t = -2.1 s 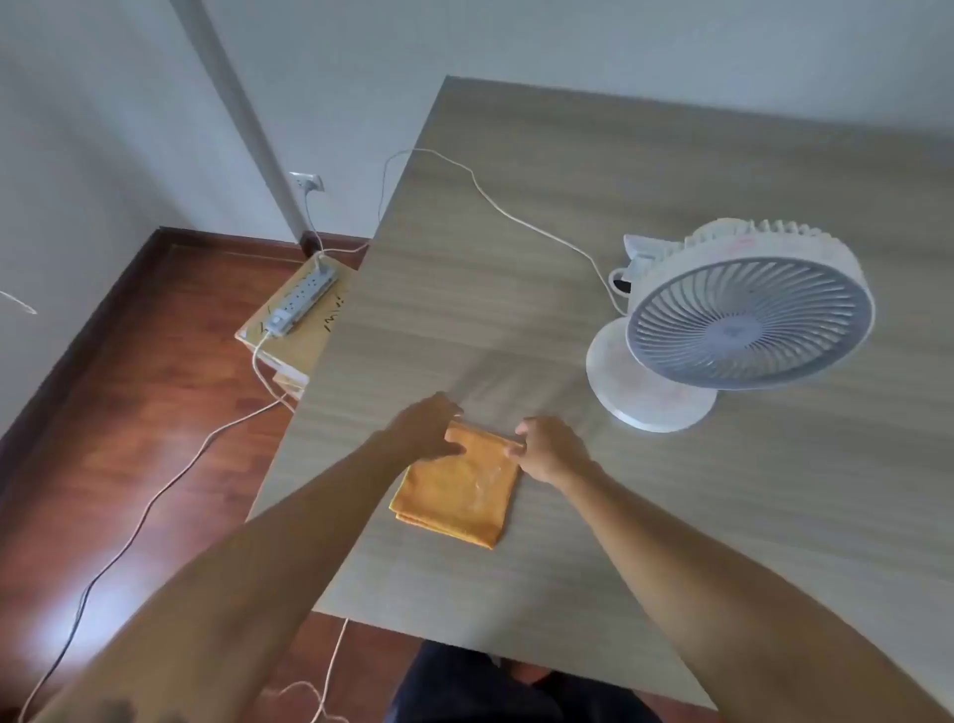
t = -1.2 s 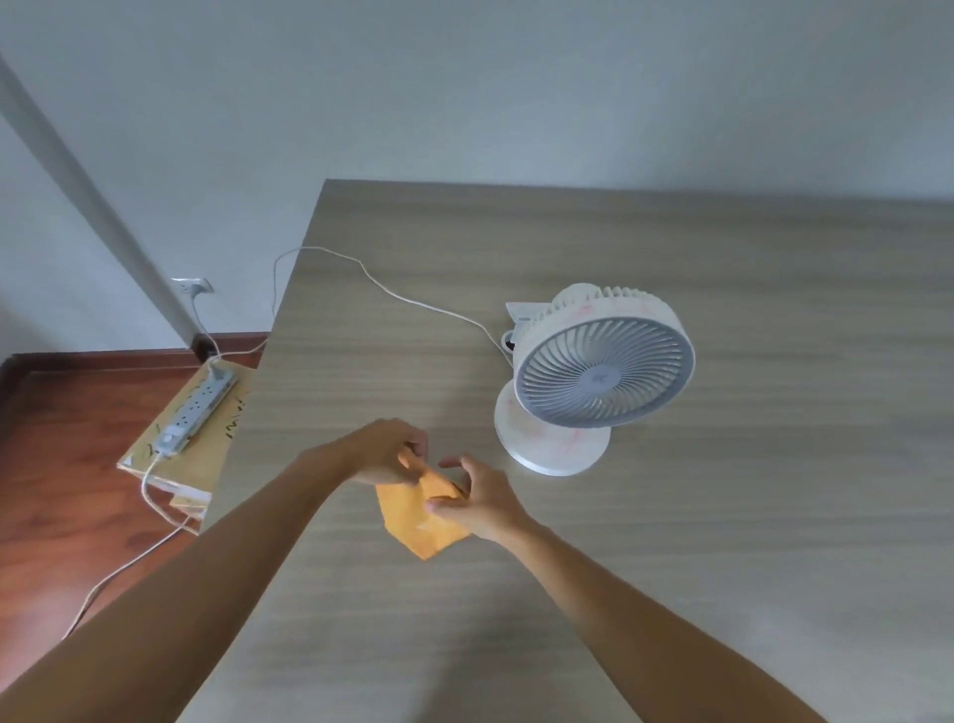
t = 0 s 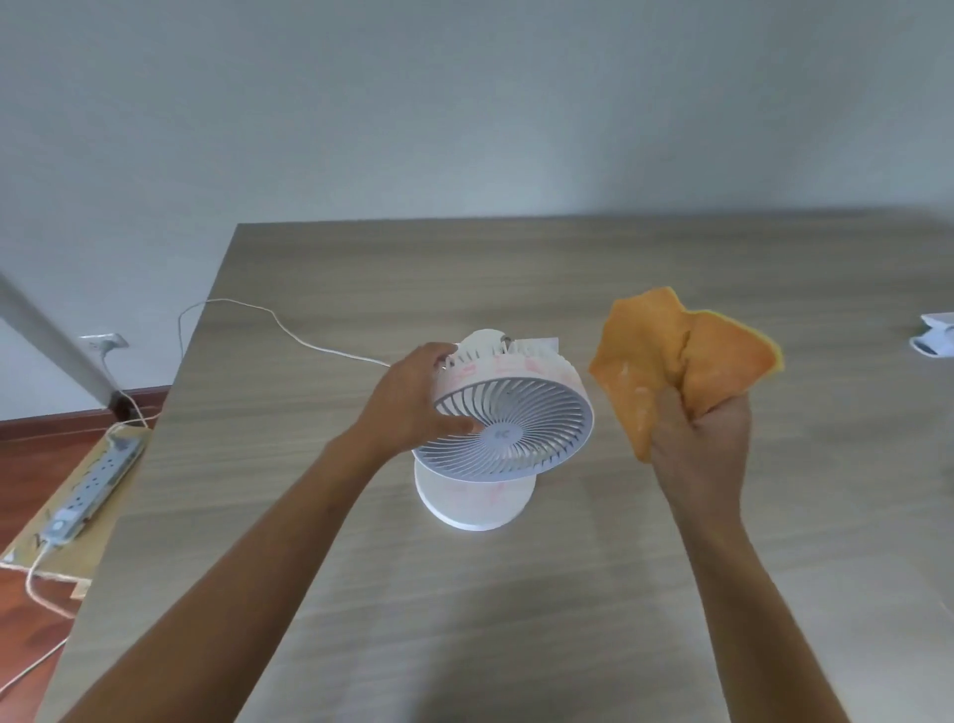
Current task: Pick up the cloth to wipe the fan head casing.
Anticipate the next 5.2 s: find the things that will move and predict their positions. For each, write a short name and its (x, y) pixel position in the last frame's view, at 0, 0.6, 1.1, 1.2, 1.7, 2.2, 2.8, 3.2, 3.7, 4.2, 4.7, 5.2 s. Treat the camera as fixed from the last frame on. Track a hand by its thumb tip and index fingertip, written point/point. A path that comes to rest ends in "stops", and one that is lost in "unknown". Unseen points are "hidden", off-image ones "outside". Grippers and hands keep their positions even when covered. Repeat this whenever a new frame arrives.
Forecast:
orange cloth: (678, 358) (558, 367) (526, 354) (528, 357) (577, 381) (594, 437) (499, 494) (529, 486) (601, 411) (581, 375) (552, 362) (540, 361)
left hand: (481, 426)/(455, 349) (476, 420)/(460, 368) (480, 411)/(460, 365) (482, 415)/(460, 367) (486, 421)/(464, 370) (481, 420)/(463, 367) (481, 423)/(464, 372) stops
right hand: (659, 391)/(661, 390) (547, 384)/(545, 348) (488, 384)/(481, 347) (495, 385)/(485, 347) (569, 396)/(569, 367) (592, 434)/(572, 414) (534, 478)/(510, 461) (563, 461)/(538, 444) (594, 421)/(570, 414) (564, 380)/(565, 352) (510, 379)/(513, 346) (489, 387)/(485, 342)

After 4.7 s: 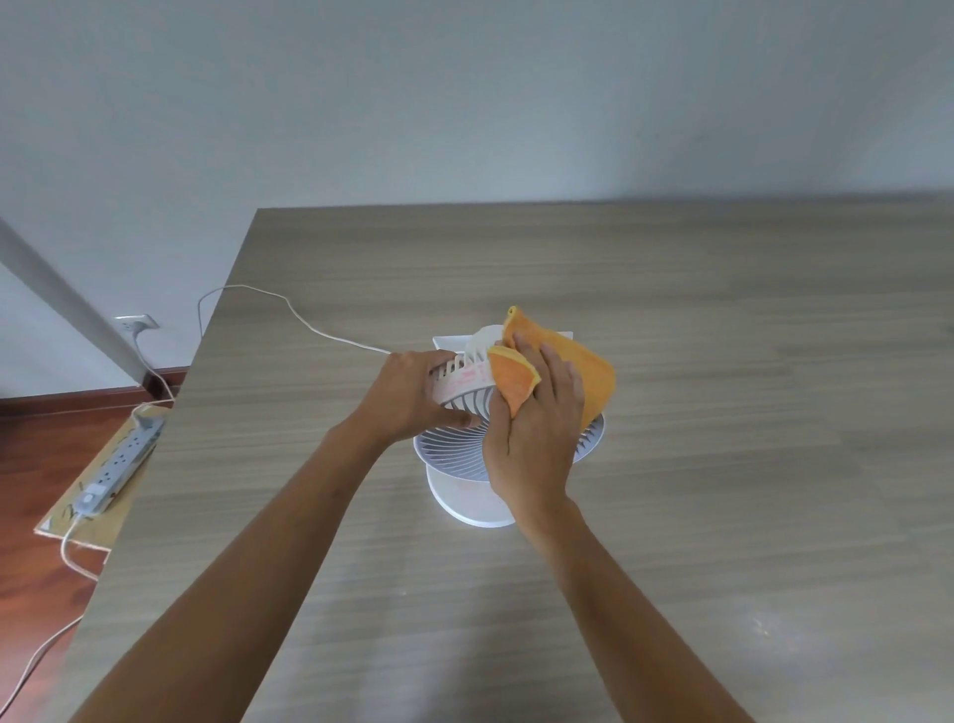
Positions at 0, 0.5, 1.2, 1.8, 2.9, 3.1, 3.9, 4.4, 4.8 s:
orange cloth: (552, 365) (537, 364) (547, 410) (523, 399) (450, 395) (430, 404) (456, 497) (444, 481) (434, 447)
left hand: (483, 421)/(460, 378) (481, 424)/(457, 377) (606, 374)/(587, 341) (555, 366)/(552, 342) (424, 378)/(444, 373) (420, 398)/(435, 404) (443, 453)/(464, 452) (423, 442)/(453, 426) (398, 418)/(430, 417)
right hand: (504, 382)/(511, 346) (481, 390)/(480, 342) (590, 434)/(594, 367) (579, 412)/(589, 372) (546, 350)/(535, 376) (544, 354)/(531, 371) (552, 353)/(544, 377) stops

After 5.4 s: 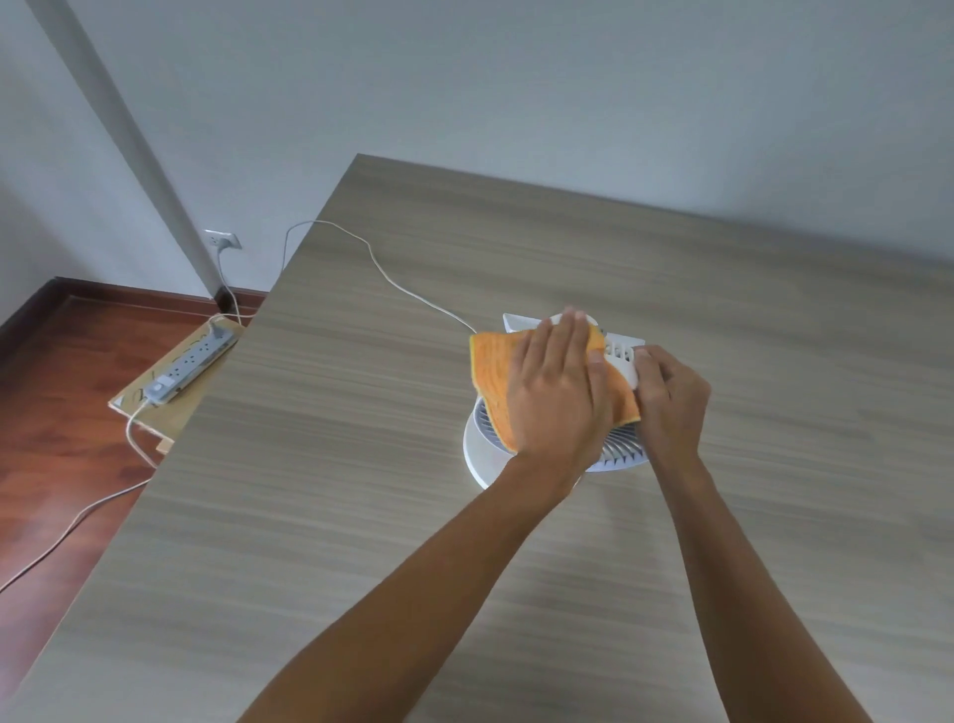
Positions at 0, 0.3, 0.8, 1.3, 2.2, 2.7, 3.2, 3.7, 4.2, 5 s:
orange cloth: (529, 385) (556, 371) (548, 387) (575, 388) (629, 450) (587, 478) (580, 479) (611, 466) (644, 409) (585, 381)
left hand: (585, 347)/(576, 321) (641, 346)/(623, 316) (454, 318)/(507, 323) (485, 322)/(523, 359) (484, 322)/(512, 358) (486, 332)/(508, 351) (490, 334)/(505, 353) (495, 338)/(503, 368) stops
right hand: (643, 356)/(637, 386) (645, 356)/(624, 371) (532, 352)/(543, 326) (602, 351)/(596, 327) (657, 432)/(629, 419) (617, 437)/(598, 419) (592, 429)/(574, 417) (645, 433)/(621, 411) (694, 407)/(669, 385) (556, 352)/(561, 324)

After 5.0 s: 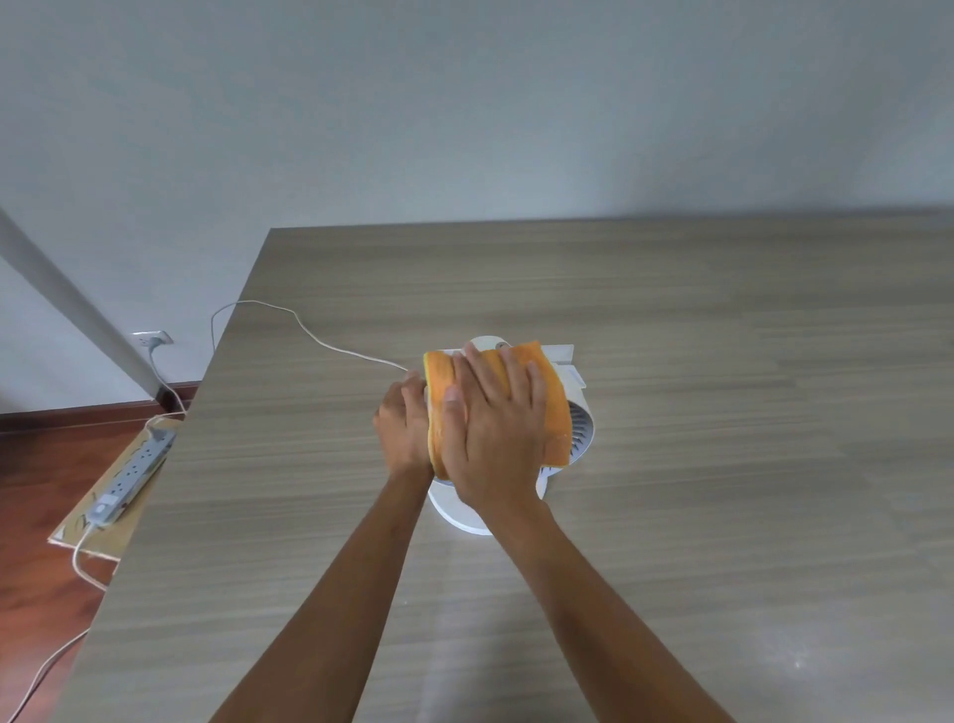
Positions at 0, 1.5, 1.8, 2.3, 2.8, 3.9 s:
orange cloth: (496, 402) (448, 445) (435, 478) (442, 482) (507, 501) (486, 555)
left hand: (409, 380)/(431, 402) (407, 401)/(424, 383) (421, 426)/(429, 431) (408, 436)/(435, 431) (469, 456)/(503, 442) (465, 526)/(501, 513)
right hand: (460, 383)/(465, 355) (574, 384)/(558, 383) (577, 384)/(563, 385) (578, 382)/(563, 384) (573, 375)/(559, 376) (549, 494)/(544, 509)

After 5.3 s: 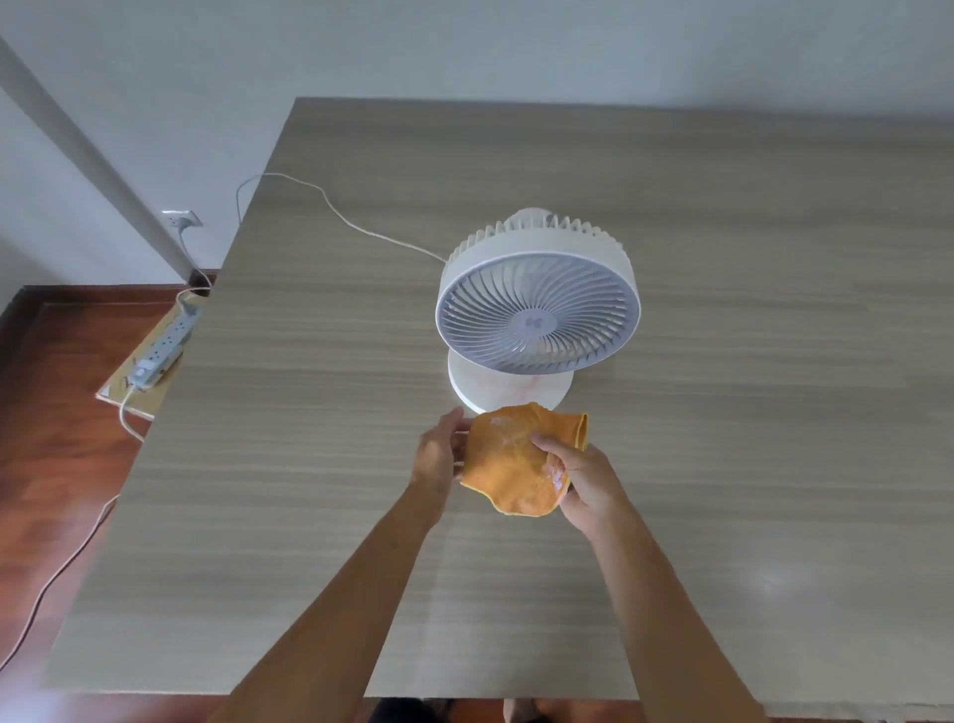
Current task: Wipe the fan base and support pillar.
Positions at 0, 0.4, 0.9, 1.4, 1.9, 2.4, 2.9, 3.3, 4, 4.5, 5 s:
orange cloth: (519, 458) (535, 461) (533, 461) (602, 407) (577, 358) (547, 355) (530, 384) (578, 387) (548, 355) (540, 407) (544, 376)
left hand: (460, 414)/(485, 435) (462, 423)/(474, 425) (458, 422)/(457, 415) (475, 417)/(434, 377) (494, 412)/(446, 340) (502, 424)/(472, 359) (502, 419)/(482, 365) (496, 422)/(490, 384) (502, 422)/(490, 378) (503, 420)/(486, 367) (503, 407)/(483, 355)
right hand: (526, 443)/(527, 431) (539, 443)/(536, 430) (539, 434)/(541, 439) (604, 396)/(628, 379) (576, 349)/(597, 337) (533, 358)/(542, 362) (527, 396)/(526, 373) (600, 377)/(587, 390) (546, 359)/(553, 367) (535, 422)/(518, 401) (553, 378)/(549, 369)

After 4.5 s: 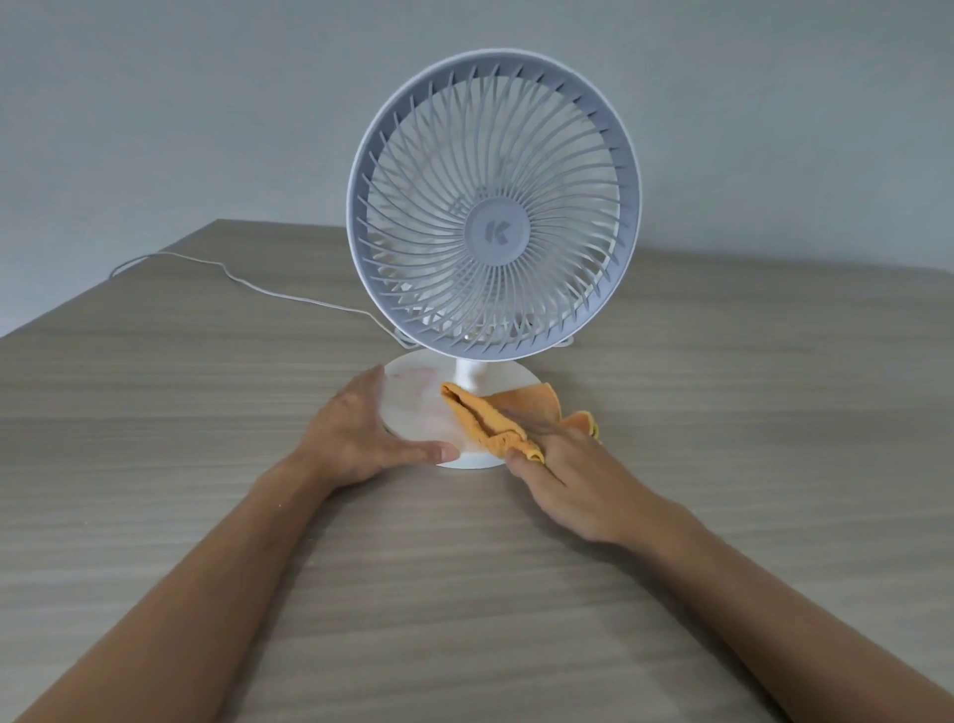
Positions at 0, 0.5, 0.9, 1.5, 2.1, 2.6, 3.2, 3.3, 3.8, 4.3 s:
orange cloth: (511, 419) (508, 398) (486, 427) (515, 390) (495, 412) (496, 444) (488, 437) (480, 425) (430, 368) (448, 382)
left hand: (454, 452)/(423, 379) (452, 436)/(418, 370) (435, 447)/(413, 373) (472, 412)/(461, 372) (407, 392)/(409, 385) (491, 409)/(492, 406) (514, 426)/(489, 387) (497, 408)/(474, 396) (400, 332)/(404, 342) (455, 362)/(453, 354)
right hand: (508, 442)/(476, 421) (521, 391)/(513, 394) (487, 421)/(474, 398) (539, 362)/(543, 390) (524, 403)/(547, 408) (508, 429)/(502, 409) (534, 401)/(544, 412) (537, 399)/(548, 415) stops

